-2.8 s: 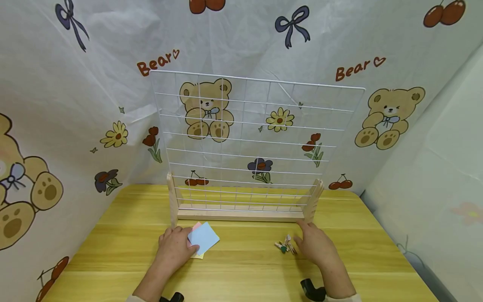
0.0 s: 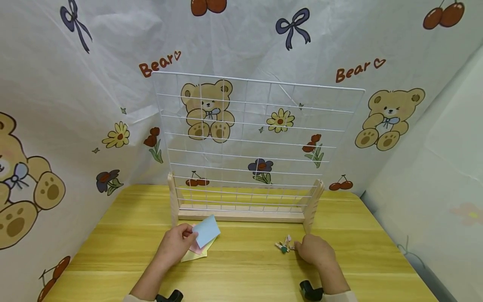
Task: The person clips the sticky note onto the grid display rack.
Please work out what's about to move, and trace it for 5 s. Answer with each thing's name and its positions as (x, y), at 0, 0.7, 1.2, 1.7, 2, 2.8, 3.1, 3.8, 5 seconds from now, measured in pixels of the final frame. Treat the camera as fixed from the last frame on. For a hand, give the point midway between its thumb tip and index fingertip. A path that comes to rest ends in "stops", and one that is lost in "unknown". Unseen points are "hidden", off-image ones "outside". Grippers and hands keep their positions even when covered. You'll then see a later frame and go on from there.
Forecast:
blue sticky note: (206, 232) (207, 223) (205, 219) (205, 218) (205, 214) (209, 203) (211, 200) (214, 192) (213, 191)
wooden clip with red heart: (294, 248) (295, 248) (296, 246) (296, 246) (297, 243) (296, 242) (296, 241) (295, 240) (281, 223)
left hand: (199, 236) (197, 230) (197, 225) (198, 225) (198, 222) (203, 212) (206, 209) (210, 203) (208, 201)
right hand: (302, 250) (303, 249) (303, 250) (302, 249) (302, 245) (301, 244) (301, 244) (301, 244) (284, 226)

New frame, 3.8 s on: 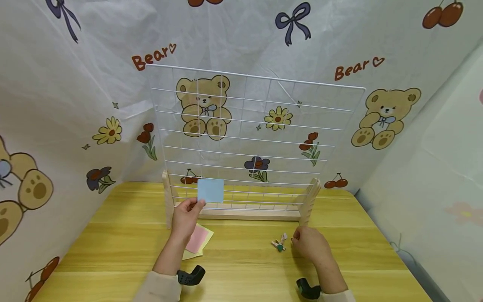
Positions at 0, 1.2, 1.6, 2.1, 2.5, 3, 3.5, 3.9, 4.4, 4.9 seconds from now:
wooden clip with red heart: (292, 239) (278, 222) (272, 220) (260, 214) (248, 205) (241, 201) (233, 196) (229, 191) (222, 183) (216, 181)
right hand: (298, 243) (281, 224) (275, 221) (264, 216) (251, 207) (245, 202) (237, 198) (233, 192) (226, 184) (220, 181)

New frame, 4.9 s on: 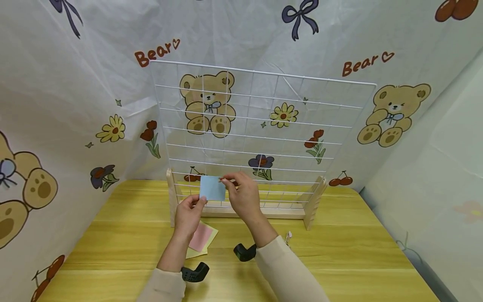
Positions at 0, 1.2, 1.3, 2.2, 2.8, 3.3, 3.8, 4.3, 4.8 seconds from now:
right hand: (225, 180) (219, 176) (219, 176) (218, 174) (224, 193) (227, 208) (241, 219) (267, 218) (293, 220)

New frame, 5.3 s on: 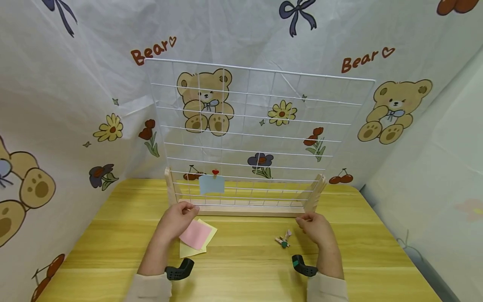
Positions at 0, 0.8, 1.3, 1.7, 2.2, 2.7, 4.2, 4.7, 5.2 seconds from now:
pink sticky note: (195, 235) (195, 235) (196, 235) (195, 236) (196, 236) (198, 235) (203, 233) (205, 231) (212, 224)
left hand: (199, 210) (189, 228) (189, 233) (188, 231) (190, 229) (192, 227) (197, 226) (199, 223) (205, 217)
right hand: (302, 222) (308, 227) (312, 227) (311, 227) (306, 229) (297, 233) stops

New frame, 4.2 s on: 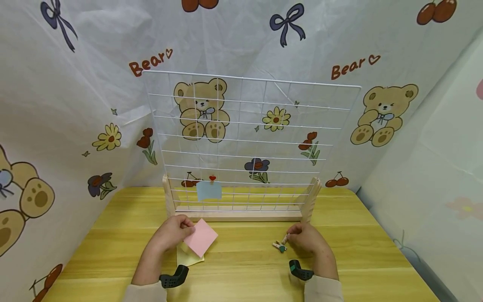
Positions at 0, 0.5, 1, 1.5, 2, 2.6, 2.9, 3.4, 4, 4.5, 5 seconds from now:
pink sticky note: (201, 237) (202, 235) (210, 228) (218, 221) (220, 215) (225, 212) (228, 209) (233, 209) (239, 205) stops
wooden clip with pink decoration: (286, 238) (286, 238) (287, 236) (287, 235) (286, 235) (286, 235) (286, 235) (286, 235) (287, 234) (287, 233) (281, 218)
left hand: (195, 231) (197, 228) (203, 222) (211, 220) (211, 216) (215, 213) (219, 212) (225, 212) (231, 210) stops
right hand: (292, 238) (293, 236) (293, 236) (296, 235) (295, 235) (295, 235) (295, 235) (295, 235) (295, 234) (293, 232) (285, 216)

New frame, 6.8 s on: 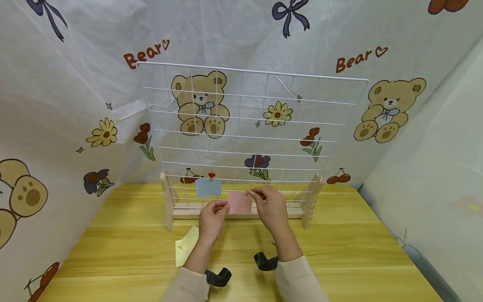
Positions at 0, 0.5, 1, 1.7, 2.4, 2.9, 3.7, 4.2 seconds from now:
right hand: (254, 193) (250, 190) (246, 190) (245, 191) (246, 189) (250, 191) (257, 213) (273, 216)

